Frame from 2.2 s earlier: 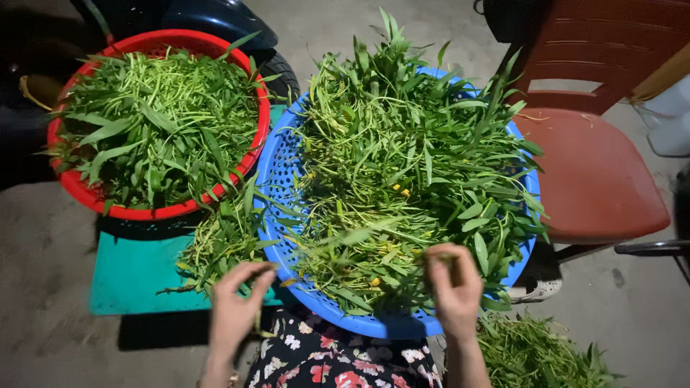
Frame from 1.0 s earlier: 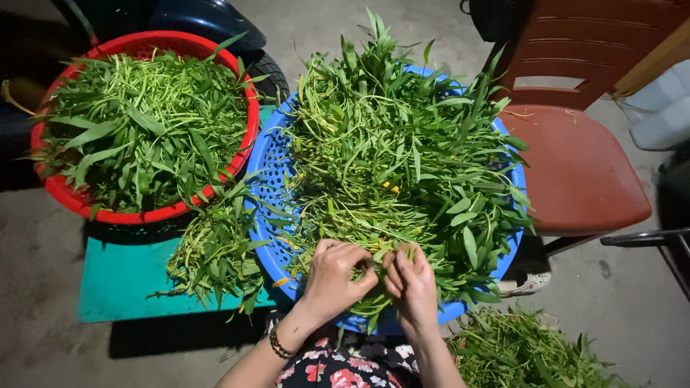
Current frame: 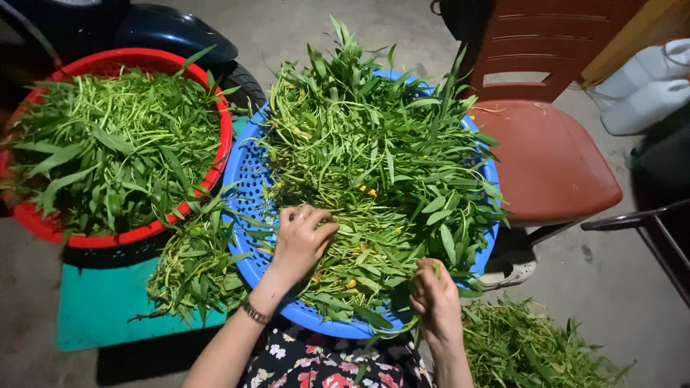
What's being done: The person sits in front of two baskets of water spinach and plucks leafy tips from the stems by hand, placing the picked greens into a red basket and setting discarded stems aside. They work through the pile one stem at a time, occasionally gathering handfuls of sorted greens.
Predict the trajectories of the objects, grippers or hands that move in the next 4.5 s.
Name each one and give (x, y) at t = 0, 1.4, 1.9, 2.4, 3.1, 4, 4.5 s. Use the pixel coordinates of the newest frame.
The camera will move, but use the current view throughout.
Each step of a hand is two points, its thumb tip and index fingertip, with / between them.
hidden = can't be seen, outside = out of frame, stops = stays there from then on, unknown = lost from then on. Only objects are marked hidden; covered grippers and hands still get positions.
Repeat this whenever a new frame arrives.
bunch of water spinach tips: (401, 321) (413, 298) (424, 299) (423, 296) (394, 286) (401, 276) (392, 278)
leafy water spinach stem: hidden hidden hidden (315, 239) (349, 252) hidden hidden
left hand: (333, 238)/(338, 229) (398, 276)/(397, 269) (304, 259)/(301, 254) (304, 251)/(296, 245) (333, 268)/(330, 262) (276, 253)/(276, 242) (377, 258)/(370, 249)
right hand: (428, 272)/(423, 268) (420, 257)/(414, 256) (440, 261)/(432, 261) (428, 252)/(422, 260) (376, 256)/(368, 244) (406, 235)/(403, 229) (390, 240)/(387, 236)

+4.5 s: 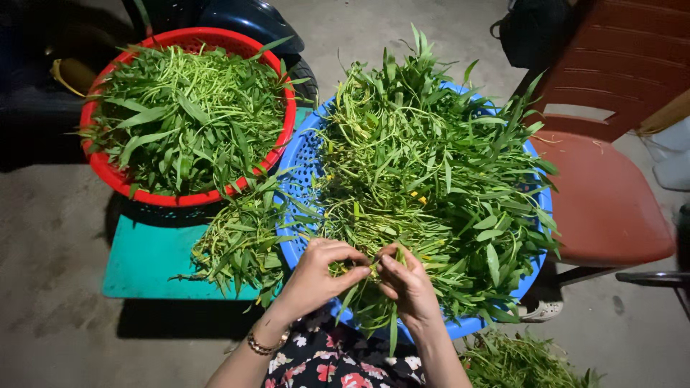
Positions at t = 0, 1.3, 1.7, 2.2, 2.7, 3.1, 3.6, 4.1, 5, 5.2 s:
bunch of water spinach tips: (379, 296) (378, 286) (362, 267) (326, 242) (185, 64) (186, 86) hidden hidden hidden hidden
left hand: (367, 273)/(363, 262) (264, 220)/(265, 212) (373, 277)/(355, 232) (326, 238)/(337, 223) (195, 69)/(185, 31) (222, 88)/(190, 49) (274, 201)/(275, 185) (361, 264)/(365, 254) (317, 259)/(318, 256) (321, 263)/(320, 259)
right hand: (386, 259)/(385, 254) (401, 241)/(397, 240) (381, 233)/(375, 228) (400, 230)/(390, 218) (379, 230)/(399, 204) (377, 226)/(398, 199) (428, 266)/(430, 253) (436, 300)/(434, 292) (380, 286)/(380, 269) (368, 278)/(363, 256)

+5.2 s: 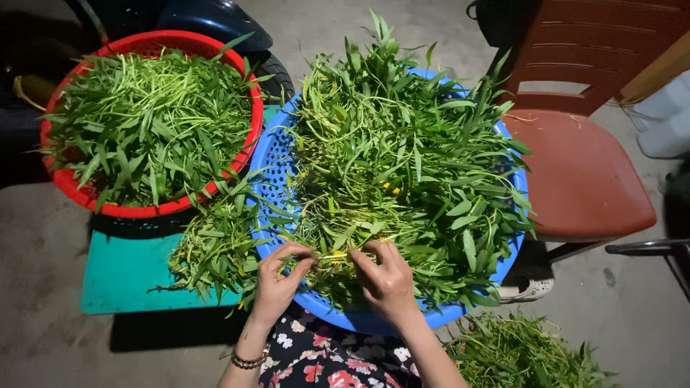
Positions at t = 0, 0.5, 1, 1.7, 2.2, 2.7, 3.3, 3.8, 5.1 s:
long water spinach sprig: (361, 250) (407, 248) (352, 289) (353, 290) (347, 292) (348, 281) (354, 271) (347, 290) (324, 318)
yellow-leaved stem piece: (332, 257) (288, 226) (270, 217) stops
left hand: (311, 259)/(310, 256) (251, 237)/(250, 228) (341, 261)/(341, 247) (351, 264)/(359, 261) (356, 261)/(356, 257) (257, 236)/(247, 217) (353, 275)/(349, 266) (349, 275)/(357, 274) (316, 307)/(309, 302)
right hand: (360, 271)/(352, 249) (435, 235)/(429, 230) (389, 243)/(385, 238) (376, 248)/(368, 244) (371, 252)/(366, 245) (390, 238)/(387, 236) (384, 244)/(380, 241) (363, 249)/(362, 257) (327, 315)/(323, 319)

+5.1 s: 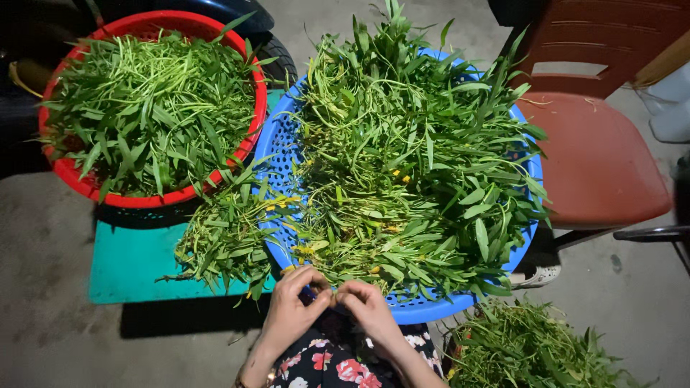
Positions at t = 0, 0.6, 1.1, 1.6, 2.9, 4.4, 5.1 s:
leafy water spinach stem: hidden hidden (369, 225) (339, 249) (374, 274) (368, 327) (399, 319)
left hand: (329, 291)/(322, 286) (295, 225)/(289, 207) (326, 238)/(326, 230) (291, 270)/(295, 264) (347, 269)/(345, 259) (329, 279)/(325, 273) (325, 256)/(322, 245)
right hand: (340, 298)/(336, 303) (372, 297)/(371, 281) (391, 290)/(388, 287) (379, 271)/(376, 265) (395, 250)/(391, 246) (392, 290)/(387, 290) (417, 282)/(413, 283)

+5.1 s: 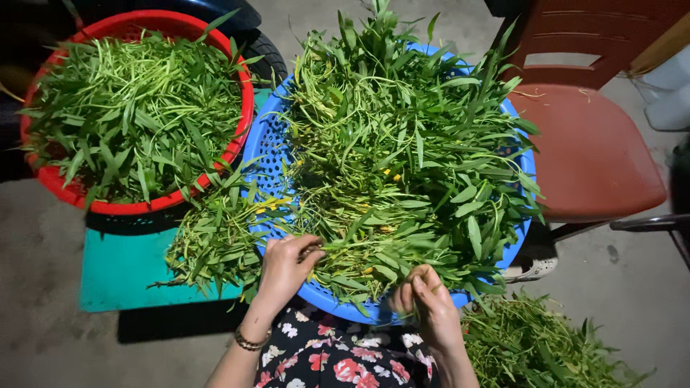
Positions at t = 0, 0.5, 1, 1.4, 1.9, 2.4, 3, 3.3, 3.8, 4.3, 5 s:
leafy water spinach stem: (350, 244) (339, 249) (333, 255) (331, 260) (371, 267) (369, 275) (370, 273) (396, 286) (433, 306) (429, 303) hidden
left hand: (321, 254)/(318, 242) (322, 266)/(316, 251) (313, 266)/(313, 258) (315, 268)/(313, 263) (287, 233)/(282, 219) (352, 249)/(355, 247) (361, 282)/(369, 280) (298, 254)/(299, 246) (290, 209)/(279, 196) (329, 169)/(329, 167) (312, 260)/(300, 248)
right hand: (415, 277)/(410, 279) (363, 255)/(359, 242) (352, 262)/(346, 249) (346, 259)/(343, 251) (397, 232)/(390, 229) (398, 238)/(392, 235) (398, 245)/(391, 240) (436, 253)/(431, 247) (485, 262)/(473, 267) (462, 266)/(449, 271) (395, 271)/(395, 269)

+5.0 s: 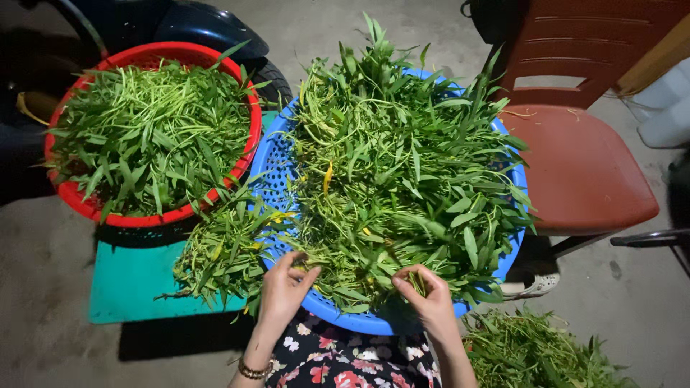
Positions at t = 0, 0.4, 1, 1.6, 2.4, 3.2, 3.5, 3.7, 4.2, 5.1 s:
leafy water spinach stem: hidden hidden hidden (380, 230) (393, 250) (403, 253) (399, 251) (390, 266) (373, 280) (374, 295)
left hand: (316, 272)/(305, 261) (314, 198)/(309, 192) (320, 201)/(318, 184) (306, 215)/(298, 190) (351, 261)/(346, 257) (261, 255)/(253, 243) (321, 265)/(317, 246) (358, 275)/(355, 256) (350, 286)/(348, 278) (286, 274)/(282, 267)
right hand: (397, 282)/(397, 281) (389, 281)/(390, 279) (370, 259)/(369, 253) (398, 247)/(395, 243) (420, 272)/(421, 261) (411, 274)/(406, 270) (393, 275)/(396, 262) (404, 280)/(408, 270) (387, 294)/(391, 275) (372, 268)/(371, 274)

